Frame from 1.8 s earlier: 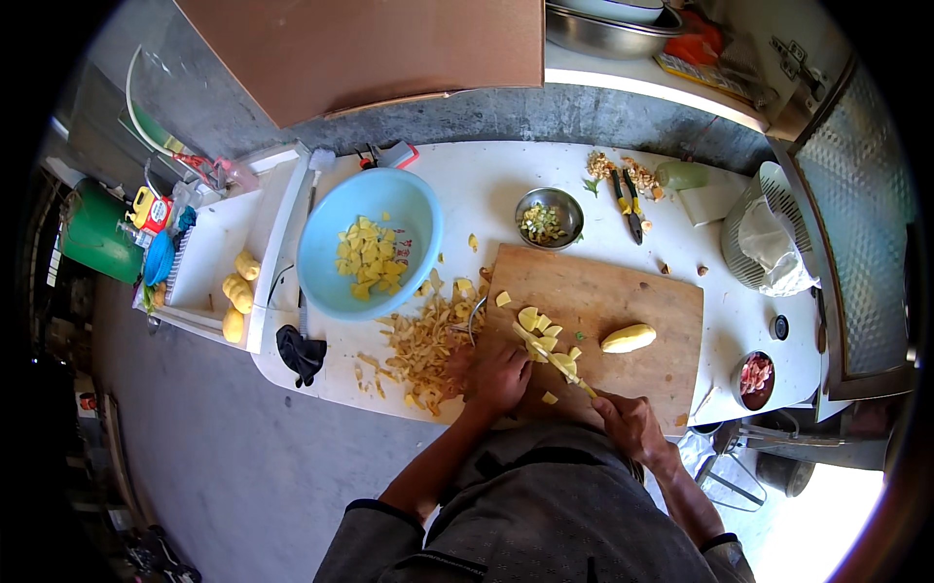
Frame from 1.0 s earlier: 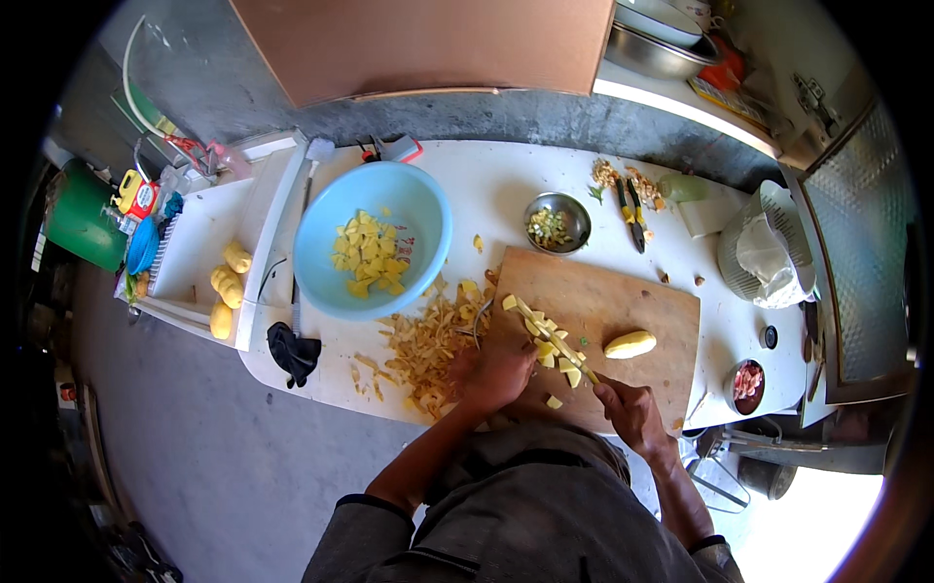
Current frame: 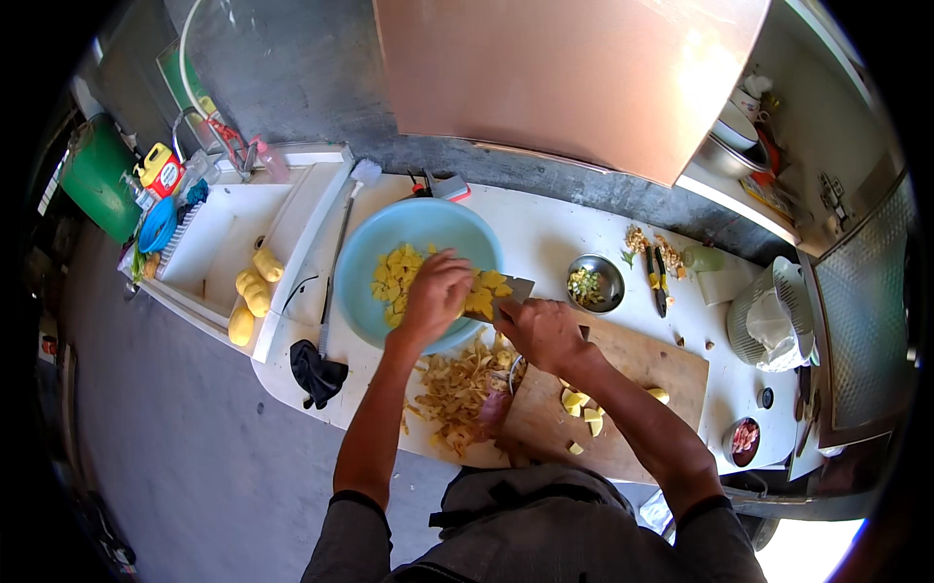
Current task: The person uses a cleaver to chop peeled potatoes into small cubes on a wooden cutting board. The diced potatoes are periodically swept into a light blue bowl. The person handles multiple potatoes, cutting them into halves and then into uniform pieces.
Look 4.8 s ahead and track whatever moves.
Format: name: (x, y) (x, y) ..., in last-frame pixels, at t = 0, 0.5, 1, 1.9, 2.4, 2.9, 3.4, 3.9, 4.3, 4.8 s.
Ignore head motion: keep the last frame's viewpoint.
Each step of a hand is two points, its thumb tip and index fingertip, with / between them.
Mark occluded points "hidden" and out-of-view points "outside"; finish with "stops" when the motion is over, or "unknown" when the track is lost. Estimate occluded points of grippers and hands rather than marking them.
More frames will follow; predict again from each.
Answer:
steel cleaver: (504, 297) (493, 297) (483, 290) (615, 350) (676, 440) (669, 430) (672, 423) (680, 436) (682, 436) (678, 419)
bunch of diced potato: (483, 293) (427, 293) (414, 291) stops
left hand: (463, 282)/(467, 272) (473, 304)/(482, 290) (398, 285)/(397, 282) (506, 324)/(519, 317) (485, 333)/(492, 324) (485, 345)/(494, 335) (565, 396)/(571, 385) (582, 443)/(586, 384) (583, 443)/(584, 380) (591, 403)/(566, 347)
right hand: (502, 326)/(509, 315) (477, 327)/(493, 318) (504, 323)/(516, 308) (630, 417)/(639, 400) (667, 486)/(664, 480) (667, 478)/(665, 470) (671, 472)/(669, 462) (674, 484)/(669, 481) (678, 484)/(671, 481) (680, 464)/(674, 474)

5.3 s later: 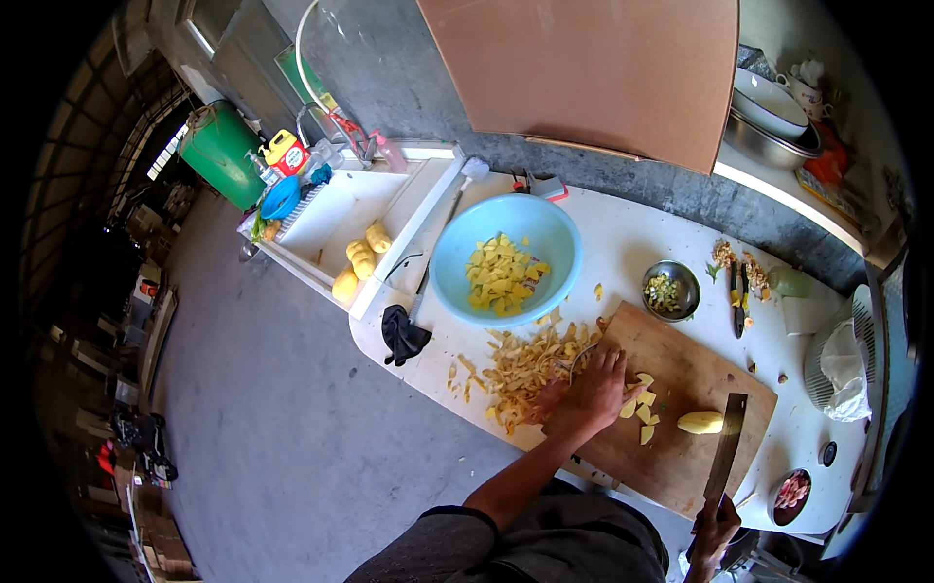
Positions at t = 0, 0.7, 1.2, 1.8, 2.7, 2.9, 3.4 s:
steel cleaver: (725, 446) (719, 439) (725, 440) (727, 440) (732, 427) (729, 429) (738, 441)
bunch of potato chunks: (639, 402) (648, 408) (652, 385) (641, 372) stops
left hand: (642, 388)/(622, 349) (658, 434)/(656, 380) (661, 403)/(659, 366) (673, 411)/(679, 397) (692, 435)/(692, 411) (693, 440)/(698, 412) (691, 419)/(702, 385)
right hand: (712, 497)/(709, 495) (707, 489)/(703, 488) (712, 490)/(708, 490) (716, 488)/(711, 489) (721, 478)/(713, 487) (720, 480)/(712, 488) (719, 496)/(719, 488)

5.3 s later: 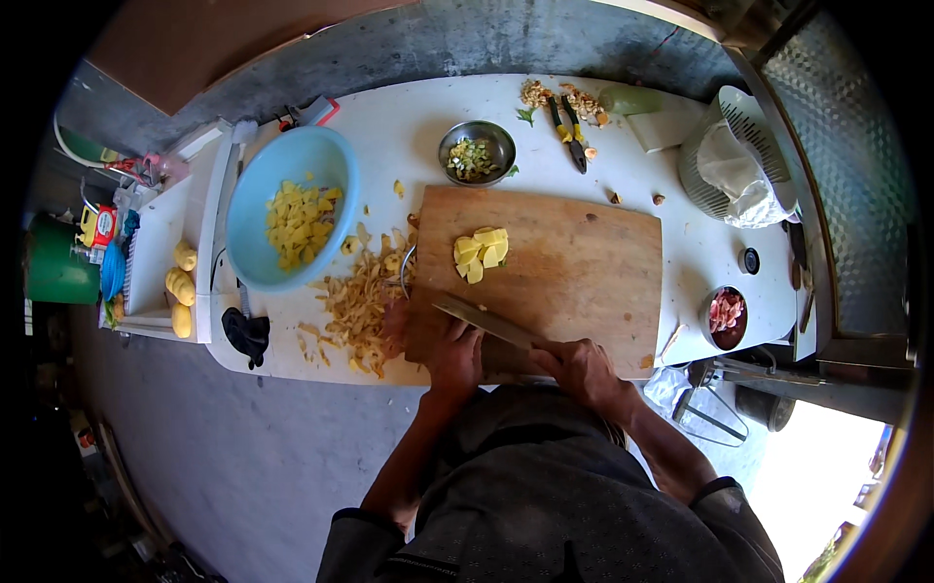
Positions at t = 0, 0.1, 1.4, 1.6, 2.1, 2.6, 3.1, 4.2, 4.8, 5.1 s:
steel cleaver: (492, 324) (491, 321) (495, 325) (498, 334) (494, 330) (490, 329) (495, 337) (497, 347) (495, 350) (486, 342)
peeled potato: (467, 322) (468, 321) (470, 322) (468, 328) (469, 325) (469, 325) (470, 330) (468, 340) stops
left hand: (478, 340)/(483, 318) (477, 340)/(482, 319) (480, 340)/(480, 323) (479, 341)/(479, 323) (479, 339)/(478, 322) (480, 340)/(478, 325) (478, 344)/(478, 330) stops
right hand: (537, 358)/(542, 347) (537, 355)/(541, 345) (545, 357)/(549, 351) (548, 366)/(548, 362) (546, 362)/(548, 359) (542, 359)/(547, 354) (548, 365)/(548, 365) (548, 380)/(549, 374) (549, 380)/(548, 376) (538, 368)/(539, 363)

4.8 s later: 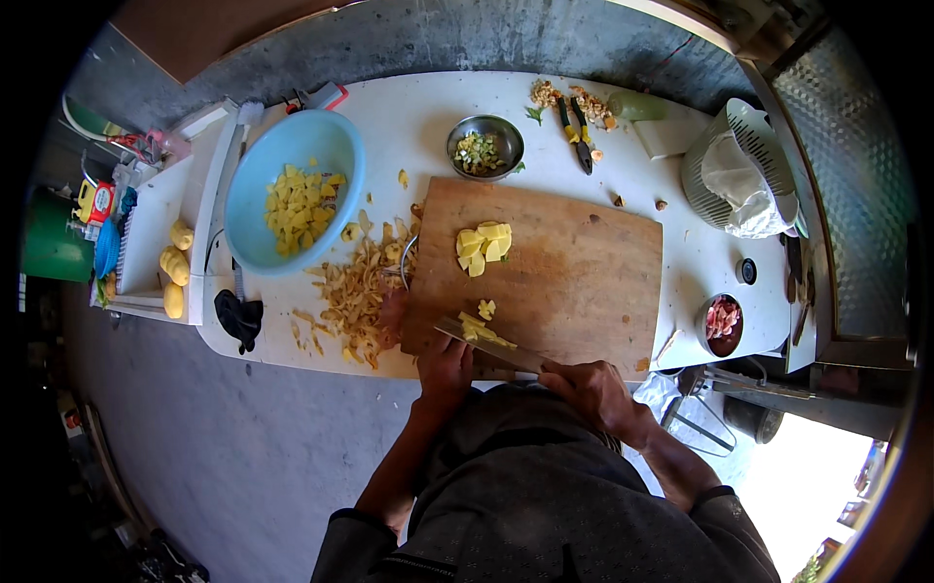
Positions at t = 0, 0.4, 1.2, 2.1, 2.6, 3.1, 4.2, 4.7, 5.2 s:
steel cleaver: (493, 344) (484, 336) (489, 344) (496, 309) (502, 336) (494, 335) (487, 327) (493, 339) (489, 344)
peeled potato: (461, 335) (459, 332) (458, 337) (470, 314) (457, 326) (455, 326) (456, 321) (452, 328) (449, 334)
left hand: (469, 347)/(468, 337) (471, 343)/(472, 331) (468, 349)/(467, 339) (469, 330)/(468, 310) (468, 332)/(469, 318) (466, 333)/(466, 320) stops
right hand: (547, 377)/(546, 373) (536, 365)/(536, 360) (540, 376)/(542, 373) (545, 345)/(549, 346) (553, 368)/(556, 370) (547, 367)/(546, 364) (538, 358)/(541, 353) (545, 367)/(545, 367) (544, 371)/(543, 367)

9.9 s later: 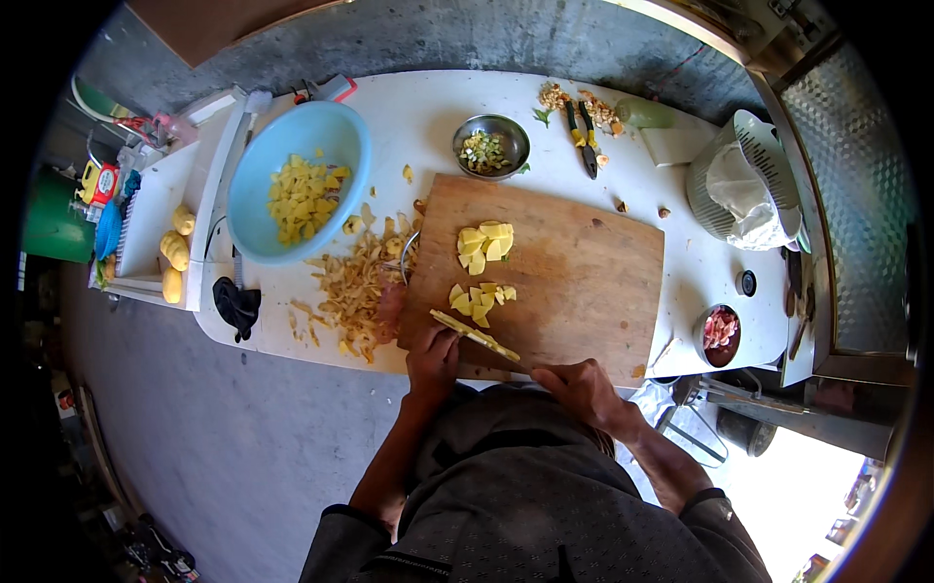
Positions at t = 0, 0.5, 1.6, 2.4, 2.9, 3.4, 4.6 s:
steel cleaver: (483, 341) (489, 352) (483, 345) (484, 346) (478, 343) (480, 349) (463, 204)
bunch of potato chunks: (485, 245) (485, 245) (485, 245) (485, 245) (485, 245) (485, 245) (433, 215)
left hand: (455, 339)/(454, 331) (453, 342)/(453, 334) (453, 342)/(455, 336) (453, 343)/(455, 337) (452, 343)/(454, 337) (451, 343)/(452, 338) (465, 225)/(480, 203)
right hand: (537, 373)/(538, 375) (544, 384)/(543, 384) (537, 375)/(535, 376) (539, 378)/(540, 381) (532, 372)/(536, 377) (533, 378)/(536, 381) (486, 263)/(500, 250)

